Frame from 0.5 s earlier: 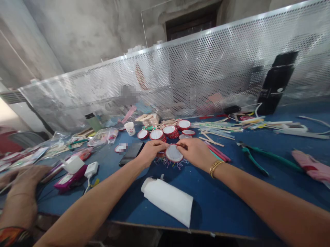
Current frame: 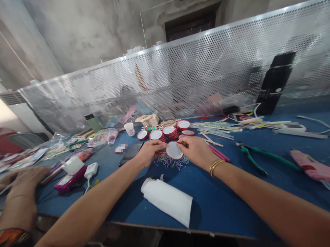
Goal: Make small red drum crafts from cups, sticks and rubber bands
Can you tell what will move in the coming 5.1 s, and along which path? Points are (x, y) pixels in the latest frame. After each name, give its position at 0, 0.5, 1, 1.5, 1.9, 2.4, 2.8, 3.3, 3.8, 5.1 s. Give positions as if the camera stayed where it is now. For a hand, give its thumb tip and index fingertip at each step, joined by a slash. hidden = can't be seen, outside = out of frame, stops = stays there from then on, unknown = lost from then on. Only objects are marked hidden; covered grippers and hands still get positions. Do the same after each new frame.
small red drum with white top: (174, 151) (174, 152) (175, 149) (176, 151) (176, 151) (170, 147) (169, 153) (170, 154) (169, 155) (171, 149)
left hand: (169, 145)/(165, 146) (169, 146)/(164, 148) (174, 162)/(175, 139) (173, 160)/(176, 142) (172, 160)/(176, 141) (171, 152)/(170, 142) (171, 150)/(169, 150) (170, 147)/(170, 147) (165, 139)/(169, 151) (168, 148)/(165, 153)
right hand: (178, 145)/(178, 147) (178, 146)/(176, 148) (179, 144)/(175, 141) (179, 145)/(175, 142) (179, 144)/(175, 142) (178, 150)/(171, 135) (173, 164)/(165, 142) (171, 163)/(167, 144) (171, 166)/(167, 145) (171, 156)/(172, 139)

